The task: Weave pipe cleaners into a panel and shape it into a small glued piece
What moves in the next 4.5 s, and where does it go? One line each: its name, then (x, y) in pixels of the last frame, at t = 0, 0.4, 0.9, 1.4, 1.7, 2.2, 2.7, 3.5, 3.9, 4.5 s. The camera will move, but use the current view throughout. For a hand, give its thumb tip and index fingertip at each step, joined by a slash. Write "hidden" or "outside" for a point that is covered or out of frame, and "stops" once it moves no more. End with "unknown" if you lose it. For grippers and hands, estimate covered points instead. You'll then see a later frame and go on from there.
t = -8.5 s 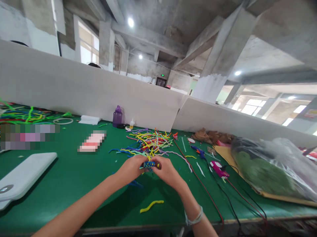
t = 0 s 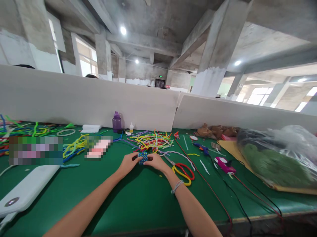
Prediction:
right hand: (144, 163)/(145, 161) (147, 160)/(147, 159) (147, 157)/(147, 158) (147, 152)/(147, 160) (146, 154)/(146, 160) (146, 153)/(145, 160) (147, 154)/(146, 155) (147, 157)/(146, 159) (147, 158)/(145, 159) (151, 156)/(146, 153)

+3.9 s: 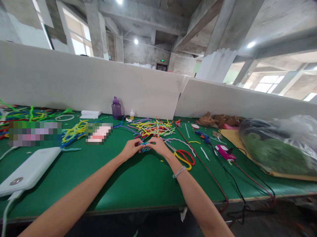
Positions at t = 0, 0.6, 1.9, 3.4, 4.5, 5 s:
blue and yellow woven pipe cleaner panel: (145, 147) (146, 142) (146, 144) (144, 140) (144, 145) (144, 145)
left hand: (146, 146)/(143, 147) (144, 141)/(144, 140) (143, 144)/(143, 144) (143, 142)/(142, 142) (142, 146)/(141, 147) (143, 145)/(140, 147)
right hand: (147, 145)/(145, 146) (151, 142)/(146, 139) (148, 146)/(148, 144) (148, 143)/(149, 141) (148, 147)/(147, 146) (147, 146)/(147, 145)

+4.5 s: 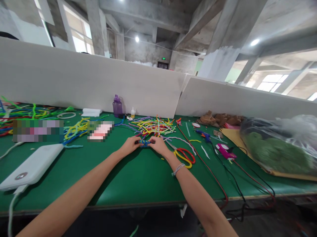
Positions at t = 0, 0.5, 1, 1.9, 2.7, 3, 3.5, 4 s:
left hand: (143, 144)/(141, 145) (144, 143)/(141, 145) (143, 139)/(145, 137) (143, 144)/(145, 139) (145, 142)/(143, 144) (146, 142)/(145, 143) (146, 143)/(144, 144) (144, 142)/(144, 139)
right hand: (149, 145)/(148, 144) (148, 144)/(148, 143) (147, 144)/(149, 147) (147, 147)/(147, 149) (151, 137)/(149, 140) stops

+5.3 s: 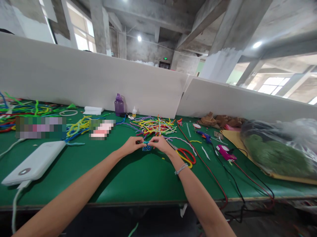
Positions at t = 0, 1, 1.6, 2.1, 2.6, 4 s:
blue and yellow woven pipe cleaner panel: (147, 146) (149, 139) (150, 144) (152, 145) (152, 141) (149, 143)
left hand: (147, 145)/(143, 146) (147, 144)/(147, 141) (148, 148)/(147, 148) (148, 151)/(151, 154) (147, 146)/(150, 146) (147, 142)/(143, 144)
right hand: (149, 144)/(149, 144) (153, 137)/(152, 136) (151, 141)/(149, 141) (151, 139)/(152, 142) (153, 140)/(152, 141) (147, 141)/(148, 140)

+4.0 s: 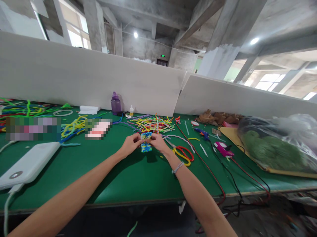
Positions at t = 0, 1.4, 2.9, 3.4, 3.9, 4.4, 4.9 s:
blue and yellow woven pipe cleaner panel: (147, 142) (147, 144) (147, 151) stops
blue-purple hot glue gun: (203, 134) (203, 134) (201, 131) (205, 120) (190, 128) (164, 140) (161, 140)
left hand: (145, 141)/(141, 143) (141, 141)/(145, 139) (146, 148)/(146, 146) (145, 147)/(144, 148) stops
right hand: (144, 140)/(145, 139) (148, 143)/(145, 142) (200, 134)/(207, 137) (205, 123)/(211, 128) unknown

